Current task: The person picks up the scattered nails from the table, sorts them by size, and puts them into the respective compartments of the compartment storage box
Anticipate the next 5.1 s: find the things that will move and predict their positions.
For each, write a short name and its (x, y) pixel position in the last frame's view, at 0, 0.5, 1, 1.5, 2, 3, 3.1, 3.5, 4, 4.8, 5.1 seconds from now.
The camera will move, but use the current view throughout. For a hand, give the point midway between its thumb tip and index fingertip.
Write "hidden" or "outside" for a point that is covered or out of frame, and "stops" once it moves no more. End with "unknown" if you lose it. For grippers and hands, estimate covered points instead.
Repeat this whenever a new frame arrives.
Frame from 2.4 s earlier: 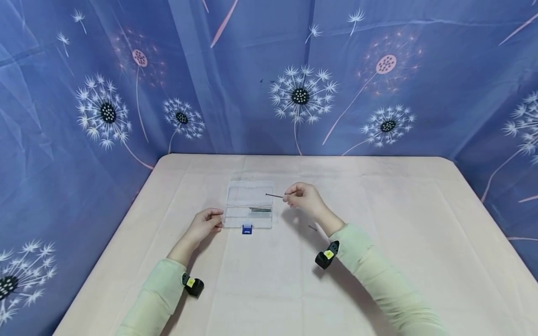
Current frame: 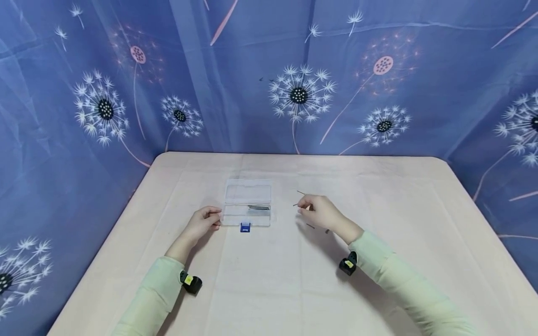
long dark nail: (327, 231) (327, 231) (336, 229) (340, 230) (345, 231) (336, 227) (337, 225) (331, 224) (321, 224) (297, 226) (288, 224)
right hand: (302, 209) (324, 220) (334, 226) (337, 227) (344, 227) (344, 228) (344, 228) (336, 225) (327, 223) (303, 225) (294, 222)

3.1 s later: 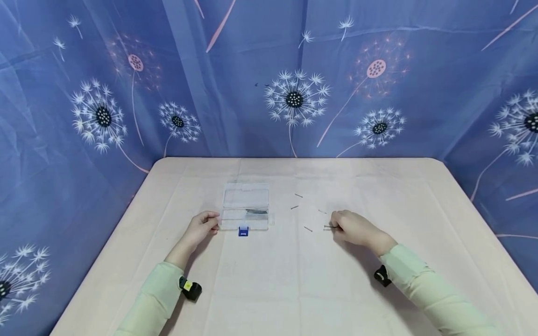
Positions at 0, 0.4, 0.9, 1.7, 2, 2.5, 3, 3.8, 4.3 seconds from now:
long dark nail: (331, 227) (326, 225) (315, 226) (291, 228) (282, 226) (274, 218) (265, 209) (257, 205) hidden
right hand: (341, 230) (334, 227) (324, 225) (300, 227) (291, 225) (285, 217) (277, 207) (266, 205) (271, 204)

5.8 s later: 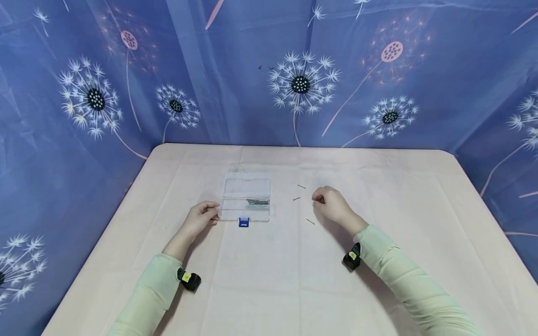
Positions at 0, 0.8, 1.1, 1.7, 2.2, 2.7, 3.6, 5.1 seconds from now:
small thin silver nail: (321, 203) (322, 201) (326, 199) hidden hidden hidden (302, 193) (269, 199)
right hand: (317, 201) (324, 199) (329, 197) (335, 196) (335, 197) (331, 201) (306, 196) (275, 197)

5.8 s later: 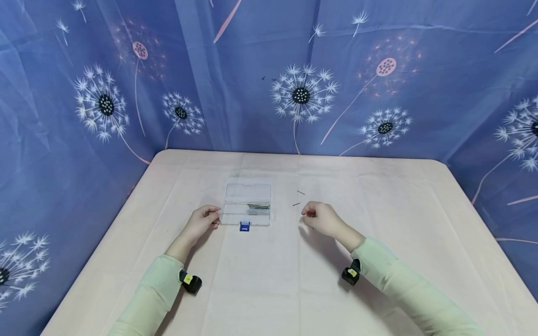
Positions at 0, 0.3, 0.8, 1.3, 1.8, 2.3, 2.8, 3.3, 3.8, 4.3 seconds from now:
short nail: hidden hidden (309, 226) (307, 227) (294, 213) (272, 212) (265, 215) (262, 219) stops
right hand: (306, 217) (313, 226) (316, 228) (315, 228) (301, 214) (279, 212) (270, 213) (268, 214) (289, 203) (304, 204)

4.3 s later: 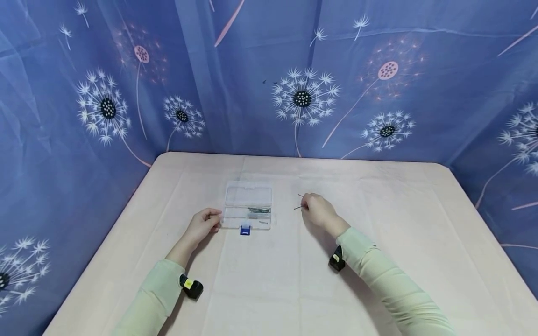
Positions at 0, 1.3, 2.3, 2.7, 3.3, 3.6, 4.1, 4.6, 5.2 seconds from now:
short nail: (298, 208) (298, 208) (287, 214) (273, 220) (269, 217) (263, 220) hidden hidden hidden
right hand: (305, 207) (303, 209) (292, 216) (279, 222) (275, 214) (268, 217) (280, 206) (303, 192) (305, 196)

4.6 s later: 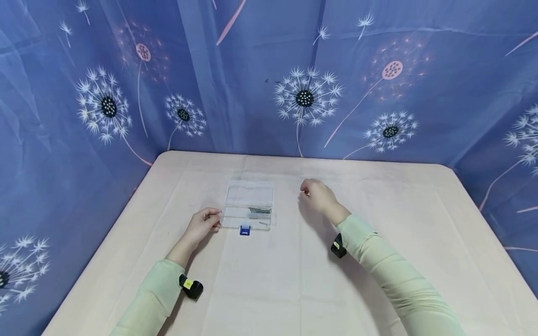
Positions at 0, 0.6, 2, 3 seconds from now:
short nail: (303, 194) (303, 196) (280, 203) (264, 222)
right hand: (305, 192) (307, 196) (287, 204) (270, 222)

